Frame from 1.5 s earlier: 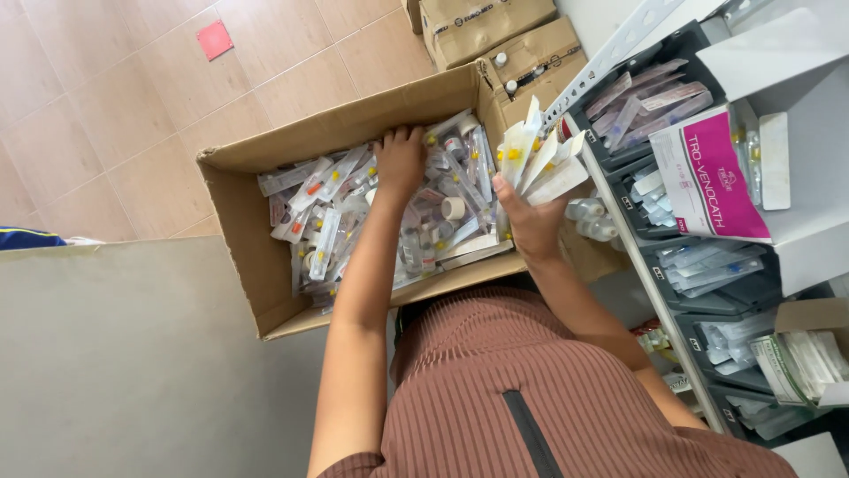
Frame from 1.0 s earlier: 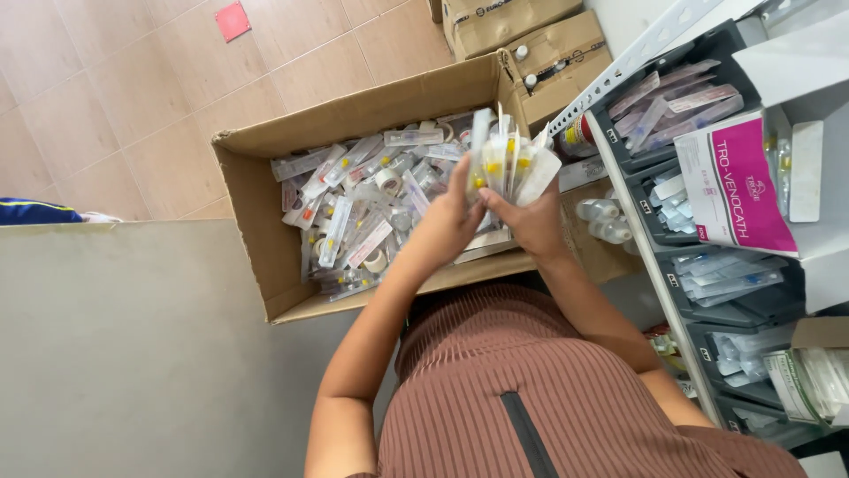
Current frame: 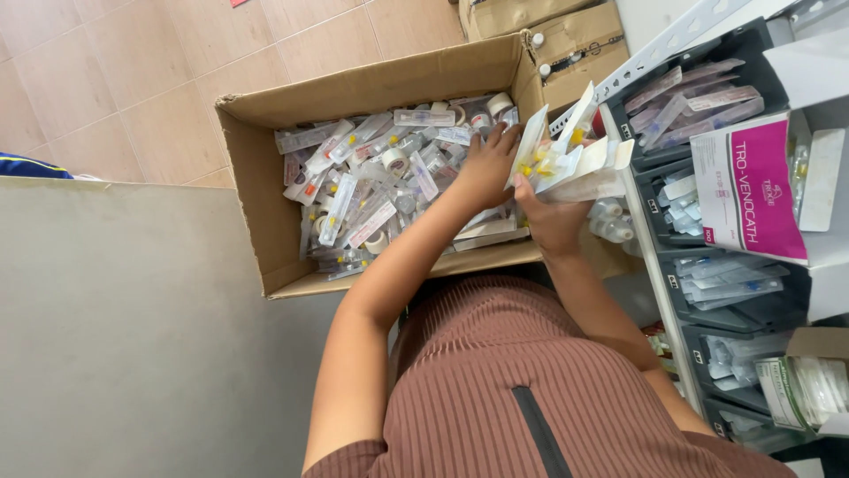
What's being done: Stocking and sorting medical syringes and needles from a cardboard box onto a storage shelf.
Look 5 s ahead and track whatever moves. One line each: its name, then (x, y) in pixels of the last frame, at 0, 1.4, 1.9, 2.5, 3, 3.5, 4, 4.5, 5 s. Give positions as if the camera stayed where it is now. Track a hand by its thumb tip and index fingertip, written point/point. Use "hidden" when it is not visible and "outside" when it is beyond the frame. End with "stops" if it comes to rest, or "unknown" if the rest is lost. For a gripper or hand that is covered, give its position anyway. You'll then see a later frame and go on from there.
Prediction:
bunch of yellow-capped cannula packets: (568, 159) (602, 162) (600, 158) (559, 160) (548, 174) (567, 164) (599, 170) (549, 169) (507, 181)
yellow-capped cannula packet: hidden hidden hidden hidden hidden hidden hidden (466, 168) (469, 186)
left hand: (514, 182)/(522, 138) (498, 180)/(516, 151) (492, 158)/(489, 124) (501, 157)/(516, 128) (503, 149)/(502, 143) (501, 145)/(503, 126) (484, 227)/(498, 212) (456, 160)/(461, 128) (459, 184)/(463, 170)
right hand: (518, 181)/(576, 141) (550, 184)/(615, 144) (553, 187)/(594, 146) (515, 207)/(543, 149) (511, 234)/(519, 172) (512, 209)/(526, 173) (537, 205)/(562, 165) (515, 210)/(528, 171) (492, 226)/(515, 162)

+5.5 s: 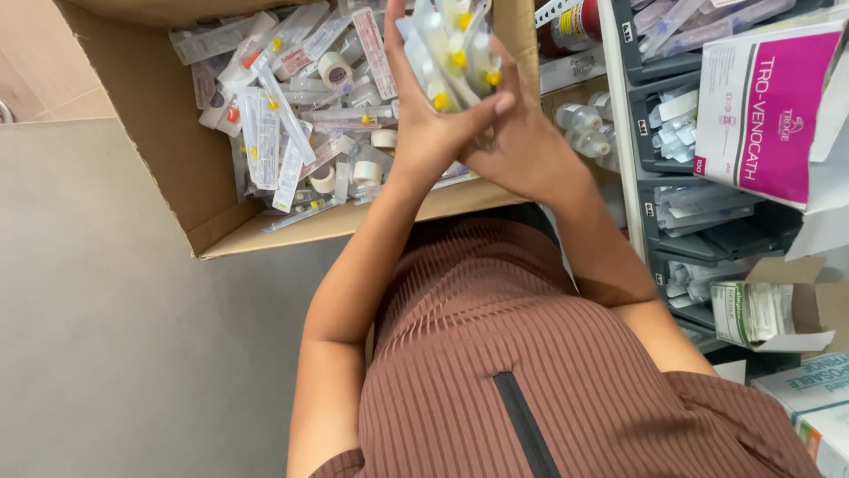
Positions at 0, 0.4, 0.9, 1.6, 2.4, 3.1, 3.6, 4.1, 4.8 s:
bunch of yellow-capped cannula packets: (448, 56) (429, 70) (282, 108) (295, 107) (381, 111) (401, 122) (348, 117) (296, 120) (303, 121)
yellow-capped cannula packet: hidden hidden hidden (478, 114) (427, 108) (421, 85) hidden hidden hidden
yellow-capped cannula packet: hidden hidden (465, 172) (465, 172) (465, 172) (465, 172) (465, 172) (463, 167) (404, 118)
left hand: (505, 100)/(396, 0) (453, 69)/(429, 24) (276, 115)/(272, 62) (285, 120)/(277, 63) (376, 139)/(403, 83) (390, 145)/(424, 85) (341, 135)/(359, 87) (300, 140)/(282, 96) (302, 144)/(309, 96)
right hand: (451, 147)/(494, 42) (448, 161)/(452, 37) (499, 104)/(497, 94) (484, 116)/(497, 101) (440, 150)/(429, 129) (446, 144)/(448, 95) (450, 93)/(455, 71) (459, 157)/(479, 144) (430, 116)/(421, 110)

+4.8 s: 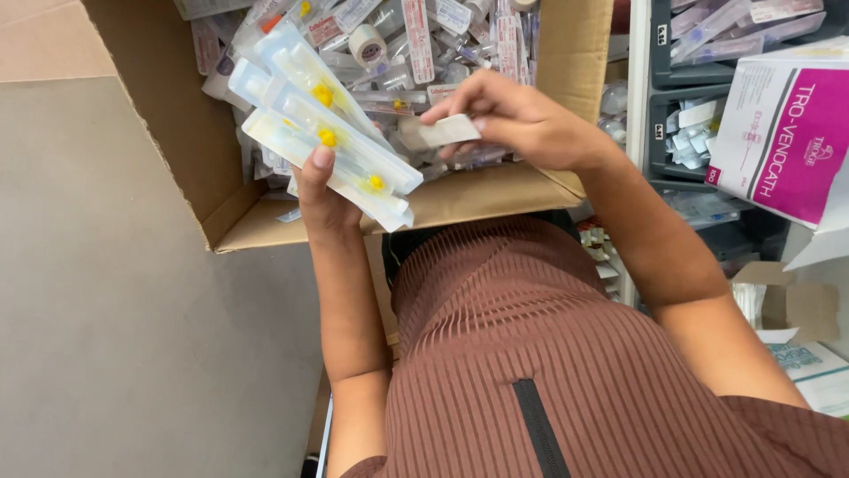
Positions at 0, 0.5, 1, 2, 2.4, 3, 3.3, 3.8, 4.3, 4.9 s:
bunch of yellow-capped cannula packets: (325, 127) (377, 143) (356, 149) (323, 143) (336, 135) (318, 132) (311, 133) (300, 139) (275, 144) (257, 155)
white-backed cannula packet: hidden hidden hidden hidden hidden hidden (398, 175) (415, 173) (421, 140) (431, 90)
left hand: (327, 156)/(328, 98) (367, 172)/(391, 112) (347, 166)/(375, 102) (323, 158)/(316, 100) (339, 151)/(332, 92) (311, 142)/(306, 84) (299, 143)/(302, 88) (282, 144)/(283, 89) (258, 171)/(265, 95) (240, 180)/(234, 111)
right hand: (467, 130)/(455, 121) (440, 162)/(441, 123) (411, 198)/(408, 140) (451, 101)/(467, 56) (402, 127)/(407, 62) (410, 190)/(414, 189) (411, 167)/(395, 163) (388, 160)/(384, 158) (349, 211)/(329, 204) (427, 110)/(400, 90)

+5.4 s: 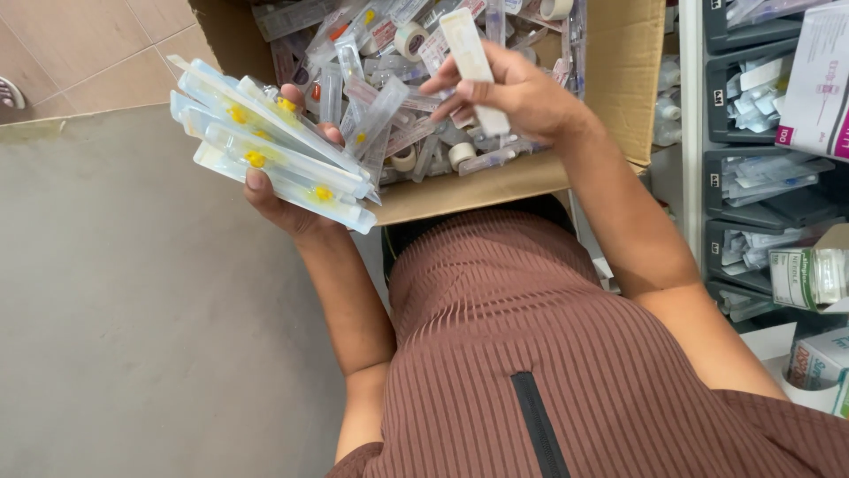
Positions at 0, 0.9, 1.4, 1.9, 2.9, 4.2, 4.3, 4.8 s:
bunch of yellow-capped cannula packets: (272, 146) (346, 151) (349, 148) (327, 145) (280, 162) (290, 151) (290, 147) (323, 140)
yellow-capped cannula packet: hidden (492, 52) (462, 61) (513, 32) hidden hidden hidden hidden
yellow-capped cannula packet: hidden hidden hidden hidden hidden (401, 43) (413, 57) (475, 3)
left hand: (255, 173)/(249, 92) (320, 164)/(331, 99) (326, 161)/(337, 95) (296, 161)/(308, 87) (245, 184)/(258, 111) (249, 170)/(264, 94) (251, 164)/(271, 92) (301, 159)/(307, 79)
right hand: (462, 86)/(446, 68) (508, 91)/(500, 38) (482, 98)/(456, 50) (528, 71)/(531, 13) (363, 53)/(335, 40) (420, 49)/(395, 32) (419, 62)/(397, 49) (468, 37)/outside

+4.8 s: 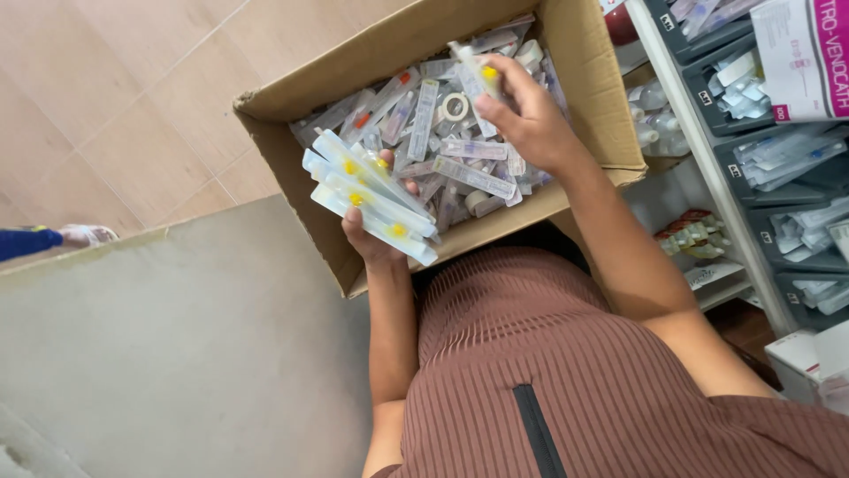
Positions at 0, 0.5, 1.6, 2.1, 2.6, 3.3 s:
bunch of yellow-capped cannula packets: (369, 197) (550, 205) (806, 259) (815, 245) (802, 232) (809, 225)
yellow-capped cannula packet: (479, 85) (602, 173) hidden hidden hidden hidden
left hand: (353, 210)/(355, 154) (529, 217)/(556, 165) (825, 283)/(811, 199) (764, 237)/(765, 189) (760, 225)/(771, 184) (793, 241)/(790, 177)
right hand: (476, 108)/(477, 69) (612, 234)/(649, 176) outside outside outside outside

